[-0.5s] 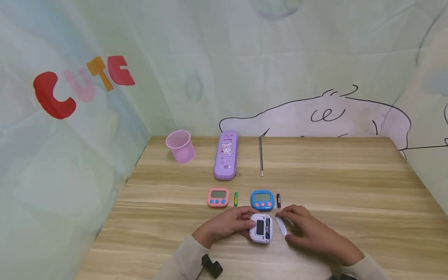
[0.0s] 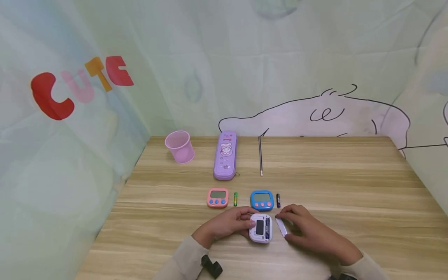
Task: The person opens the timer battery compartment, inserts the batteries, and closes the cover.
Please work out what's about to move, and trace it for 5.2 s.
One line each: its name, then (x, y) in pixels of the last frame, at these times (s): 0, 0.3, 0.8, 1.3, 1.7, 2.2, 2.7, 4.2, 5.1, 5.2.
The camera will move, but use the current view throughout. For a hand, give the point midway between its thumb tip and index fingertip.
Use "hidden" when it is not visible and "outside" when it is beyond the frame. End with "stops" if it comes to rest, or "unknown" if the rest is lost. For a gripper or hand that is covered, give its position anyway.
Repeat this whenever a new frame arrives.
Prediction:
white battery cover: (281, 226) (282, 227) (283, 228) (283, 227) (282, 226) (280, 226) (278, 218) (268, 224) stops
right hand: (271, 224) (271, 226) (272, 227) (272, 224) (271, 222) (269, 221) (268, 213) (258, 219) stops

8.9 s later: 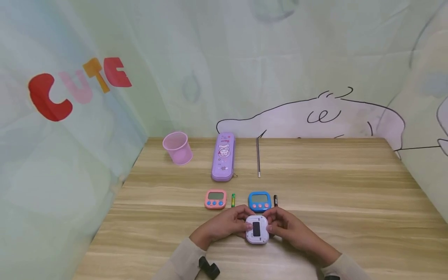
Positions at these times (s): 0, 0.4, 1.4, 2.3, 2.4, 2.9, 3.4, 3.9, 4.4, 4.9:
white digital timer: (257, 229) (257, 226) (258, 224) (259, 219) (260, 217) (261, 216) (260, 217) (261, 221) (262, 223) (263, 225)
right hand: (256, 220) (255, 220) (254, 222) (256, 220) (257, 218) (259, 216) (260, 212) (255, 216) (254, 219) (256, 221)

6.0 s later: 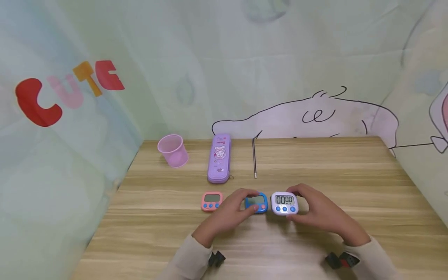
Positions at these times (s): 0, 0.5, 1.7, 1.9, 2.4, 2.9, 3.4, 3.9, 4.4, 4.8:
white digital timer: (284, 203) (303, 199) (307, 199) stops
right hand: (277, 203) (294, 199) (300, 199) (299, 199) (299, 198) (299, 198) (299, 196) (299, 188) (294, 189) (281, 197)

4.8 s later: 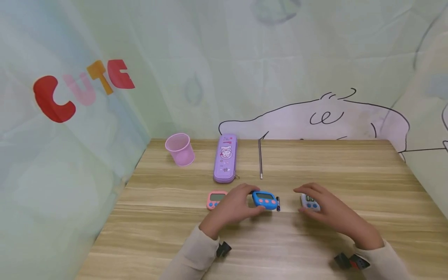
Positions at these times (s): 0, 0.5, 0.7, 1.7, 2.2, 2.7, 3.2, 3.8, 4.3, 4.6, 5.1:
blue digital timer: (265, 200) (269, 204) (271, 206) (273, 211) (272, 214) (267, 221) (265, 224) stops
left hand: (254, 197) (258, 200) (260, 202) (263, 204) (259, 206) (253, 211) (250, 214) stops
right hand: (288, 198) (272, 206) (269, 209) (264, 211) (265, 212) (262, 220) (260, 219) (257, 218) stops

